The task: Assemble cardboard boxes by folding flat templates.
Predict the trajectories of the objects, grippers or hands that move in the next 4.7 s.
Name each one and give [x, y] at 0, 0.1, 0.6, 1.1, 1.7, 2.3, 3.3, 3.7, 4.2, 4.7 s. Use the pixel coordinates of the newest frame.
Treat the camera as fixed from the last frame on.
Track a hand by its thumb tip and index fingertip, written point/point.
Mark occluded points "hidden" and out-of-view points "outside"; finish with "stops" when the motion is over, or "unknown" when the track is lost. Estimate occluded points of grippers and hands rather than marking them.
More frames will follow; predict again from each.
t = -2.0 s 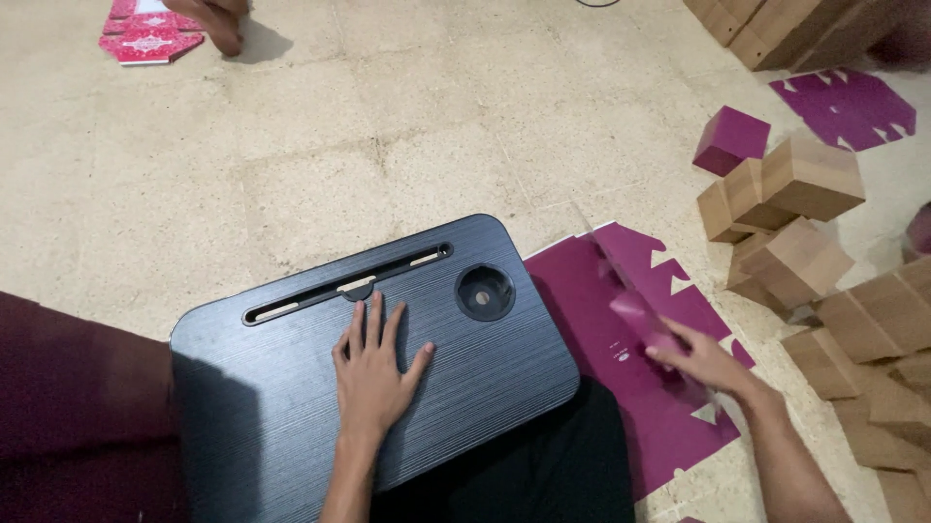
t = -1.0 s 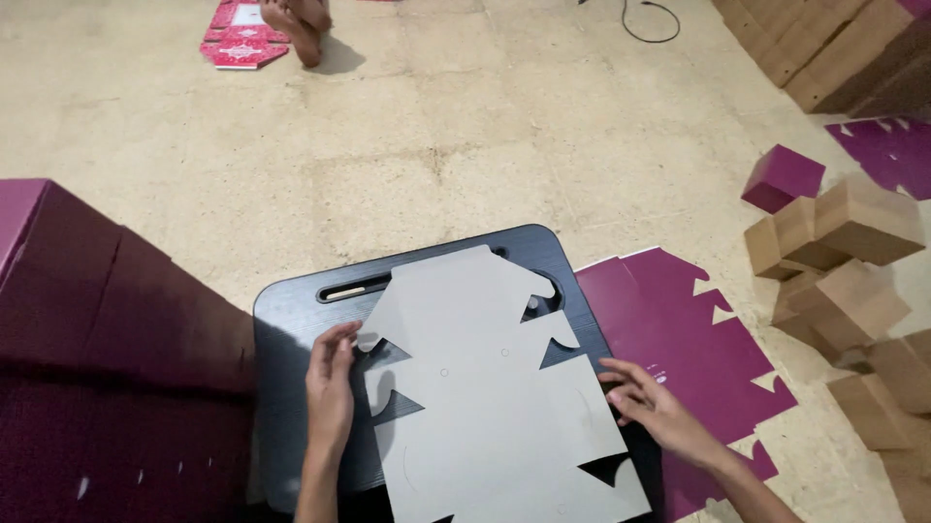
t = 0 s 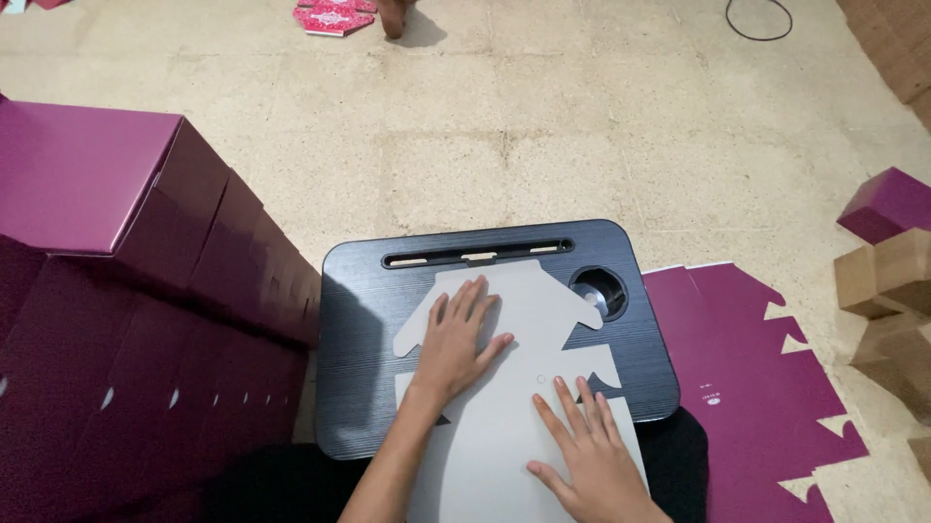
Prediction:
left hand: [509, 337]/[497, 298] [513, 340]/[498, 299] [516, 342]/[498, 304] [510, 342]/[493, 301] [507, 340]/[492, 289] [513, 338]/[493, 283] [506, 339]/[480, 285] [481, 296]/[481, 285] [466, 282]/[475, 282] [498, 283]/[474, 286]
right hand: [527, 464]/[535, 396] [540, 445]/[537, 394] [493, 283]/[490, 263] [491, 290]/[489, 277] [480, 316]/[492, 295] [512, 296]/[499, 283] [493, 309]/[501, 280] [493, 313]/[498, 283] [488, 317]/[495, 285] [489, 323]/[497, 289]

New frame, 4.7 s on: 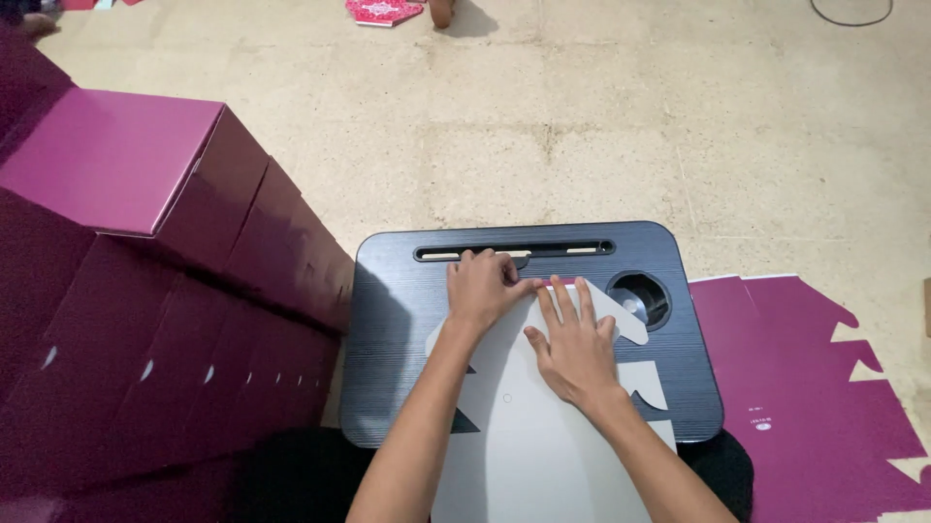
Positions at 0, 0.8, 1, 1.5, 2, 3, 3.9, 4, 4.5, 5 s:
left hand: [538, 284]/[513, 286] [479, 298]/[485, 284] [516, 293]/[491, 290] [505, 292]/[498, 288] [487, 298]/[480, 289] [473, 318]/[469, 271] [534, 337]/[512, 285] [533, 336]/[507, 284] [533, 331]/[515, 280] [537, 336]/[533, 283]
right hand: [527, 325]/[538, 290] [528, 319]/[533, 288] [527, 320]/[533, 291] [532, 320]/[533, 295] [529, 324]/[531, 296] [551, 321]/[561, 289] [557, 318]/[548, 291] [564, 313]/[552, 292] [615, 321]/[626, 302] [636, 350]/[652, 316]

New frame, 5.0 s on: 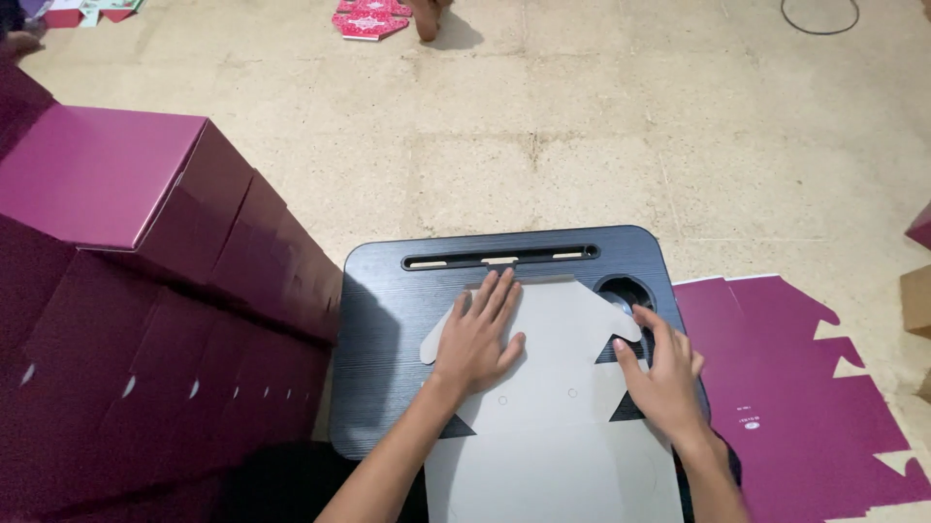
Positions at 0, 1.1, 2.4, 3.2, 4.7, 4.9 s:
purple and white cardboard box template: [544, 424] [530, 415] [531, 410] [533, 412] [535, 422] [537, 420]
left hand: [522, 334]/[517, 282] [545, 326]/[552, 299] [542, 325]/[552, 298] [544, 326]/[553, 302] stops
right hand: [619, 345]/[634, 312] [565, 279]/[589, 244] [560, 276]/[599, 226] [560, 271]/[605, 225] [569, 366]/[571, 341] [600, 364]/[592, 347]

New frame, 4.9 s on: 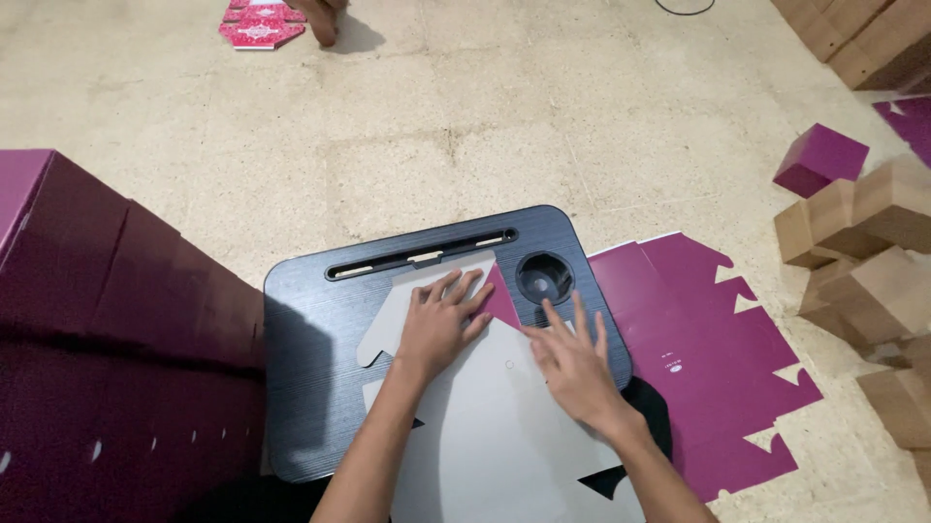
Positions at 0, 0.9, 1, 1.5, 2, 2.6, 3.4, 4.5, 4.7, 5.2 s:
left hand: [488, 313]/[493, 283] [365, 345]/[354, 349] [366, 343]/[359, 350] [370, 349]/[358, 346] [372, 319]/[393, 319] [430, 331]/[440, 309] [428, 327]/[432, 296] [422, 349]/[410, 289] [421, 352]/[413, 293] [411, 319]/[408, 291]
right hand: [537, 338]/[530, 324] [539, 342]/[530, 312] [496, 344]/[496, 303] [542, 302]/[535, 288] [533, 309]/[531, 290] [479, 307]/[514, 273] [448, 317]/[499, 256] [446, 316]/[493, 261] stops

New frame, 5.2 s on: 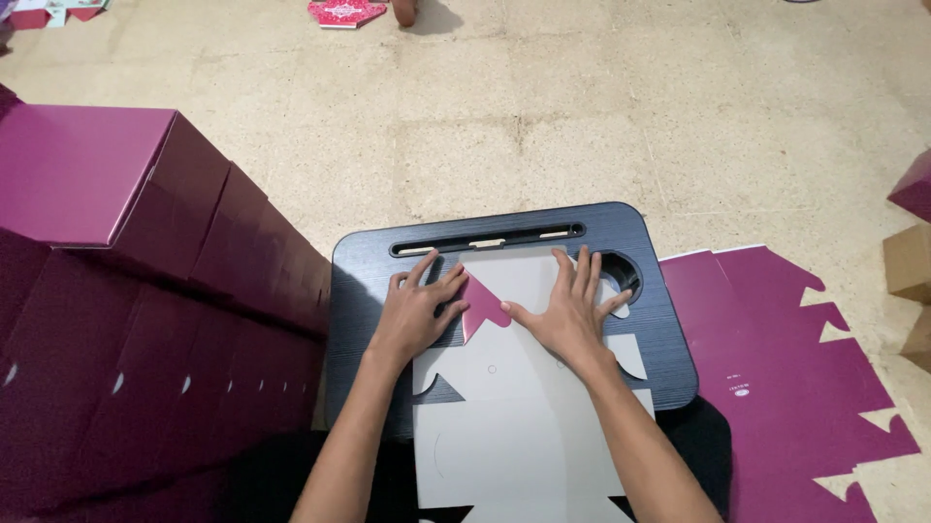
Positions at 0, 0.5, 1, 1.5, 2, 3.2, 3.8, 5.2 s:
left hand: [469, 304]/[469, 276] [478, 331]/[469, 276] [480, 340]/[471, 278] [467, 311]/[472, 279] [469, 320]/[469, 288] [482, 322]/[445, 256] [416, 309]/[387, 246] [472, 384]/[472, 336]
right hand: [503, 308]/[555, 250] [502, 307]/[556, 250] [504, 305]/[558, 252] [503, 307]/[556, 255] [501, 305]/[556, 254] [582, 292]/[612, 268] [603, 291]/[614, 277] [469, 298]/[480, 252]

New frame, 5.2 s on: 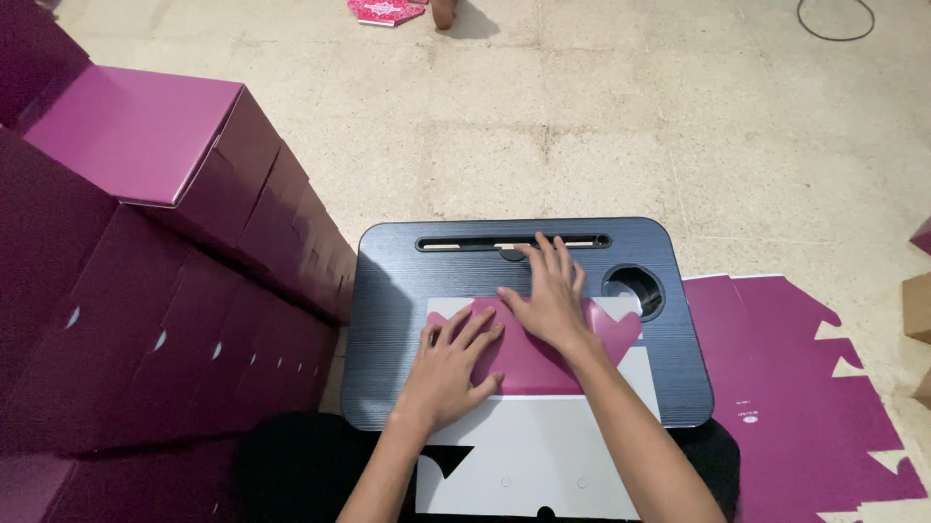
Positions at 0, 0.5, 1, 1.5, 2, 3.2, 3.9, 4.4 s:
left hand: [501, 377]/[503, 330] [505, 386]/[490, 322] [512, 361]/[489, 304] [515, 361]/[485, 308] [514, 360]/[482, 309] [512, 361]/[480, 309] [510, 362]/[478, 308] [521, 361]/[479, 310]
right hand: [502, 293]/[516, 249] [482, 302]/[507, 243] [488, 305]/[507, 244] [488, 304]/[515, 244] [509, 303]/[536, 246] [561, 306]/[588, 258] [593, 309]/[601, 265] [601, 304]/[614, 261]

